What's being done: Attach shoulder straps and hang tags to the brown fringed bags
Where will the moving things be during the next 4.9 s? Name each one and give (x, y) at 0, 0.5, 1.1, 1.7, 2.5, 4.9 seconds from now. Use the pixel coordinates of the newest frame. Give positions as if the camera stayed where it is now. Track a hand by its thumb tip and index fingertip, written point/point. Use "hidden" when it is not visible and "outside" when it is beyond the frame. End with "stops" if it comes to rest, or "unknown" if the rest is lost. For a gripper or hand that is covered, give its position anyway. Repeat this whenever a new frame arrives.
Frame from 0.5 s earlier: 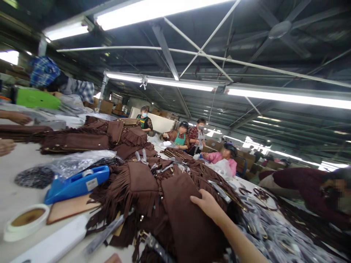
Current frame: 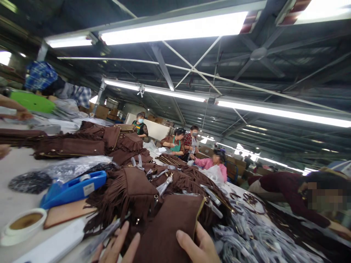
brown fringed bag: (167, 232) outside outside outside outside outside
right hand: (179, 230)/(174, 219) outside (183, 258)/(182, 251) (181, 258)/(181, 237) outside outside

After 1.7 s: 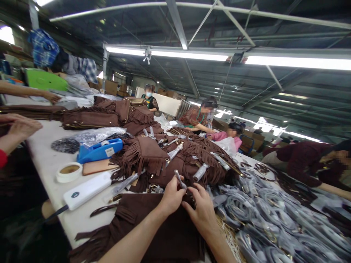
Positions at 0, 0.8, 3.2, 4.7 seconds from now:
brown fringed bag: (154, 230) (177, 226) (159, 210) (159, 210)
left hand: (182, 191)/(184, 181) (145, 186)/(150, 164) outside outside
right hand: (187, 201)/(188, 188) (213, 215)/(211, 210) outside outside

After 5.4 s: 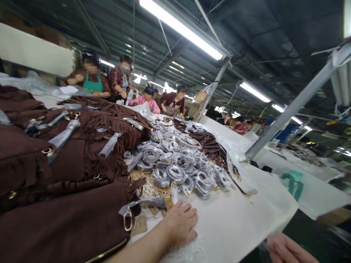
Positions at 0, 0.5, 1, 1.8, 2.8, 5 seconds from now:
brown fringed bag: (66, 226) (66, 226) (66, 226) (66, 226) (66, 226) (97, 229)
coiled plastic-wrapped shoulder strap: hidden hidden hidden (172, 165) (48, 233) outside
bunch of clear plastic tag fasteners: (189, 251) (172, 220) stops
left hand: (200, 236)/(200, 219) (200, 201)/(202, 207) unknown

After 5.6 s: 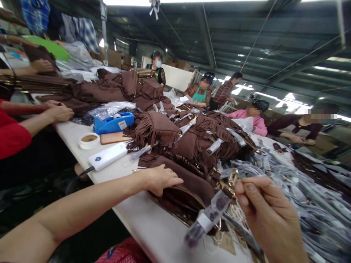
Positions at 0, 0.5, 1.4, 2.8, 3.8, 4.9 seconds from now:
brown fringed bag: (181, 190) (184, 193) (183, 191) (176, 184) stops
coiled plastic-wrapped shoulder strap: (206, 221) (213, 229) hidden (170, 218) (174, 220) (173, 225)
brown paper hang tag with string: (225, 241) (225, 241) hidden (210, 255) (212, 230) (214, 233)
left hand: (164, 190)/(184, 186) (175, 168)/(185, 170) (186, 170)/(185, 172) unknown
right hand: (243, 187)/(244, 188) (253, 190)/(255, 190) unknown

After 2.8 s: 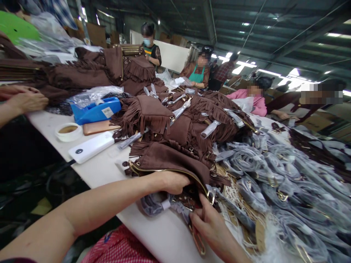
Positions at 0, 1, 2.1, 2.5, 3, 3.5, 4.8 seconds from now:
brown fringed bag: (171, 169) (171, 167) (169, 166) (170, 165) stops
coiled plastic-wrapped shoulder strap: (160, 205) (163, 207) (162, 212) (162, 212) (162, 212) (162, 208) (164, 209)
brown paper hang tag with string: (197, 240) (200, 216) (202, 220) (202, 220) (204, 214) (207, 209) (211, 208)
right hand: (191, 212)/(193, 193) (195, 198)/(195, 193) (195, 193)/(196, 204) (194, 188)/(195, 201) (196, 187)/(198, 192) (201, 190)/(200, 190) (206, 189)/(200, 189)

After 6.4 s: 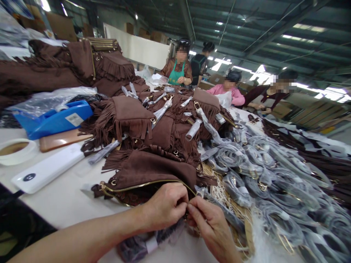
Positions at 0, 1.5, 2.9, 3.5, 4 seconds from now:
brown fringed bag: (151, 179) (160, 182) (152, 195) (151, 196) (147, 199)
left hand: (182, 204)/(184, 209) (139, 183)/(145, 183) (82, 214)/(103, 195) (79, 210)/(82, 211) (87, 211)/(94, 213)
right hand: (188, 206)/(191, 221) (162, 199)/(156, 188) (135, 235)/(123, 234) (101, 219)/(91, 208) (88, 229)/(79, 231)

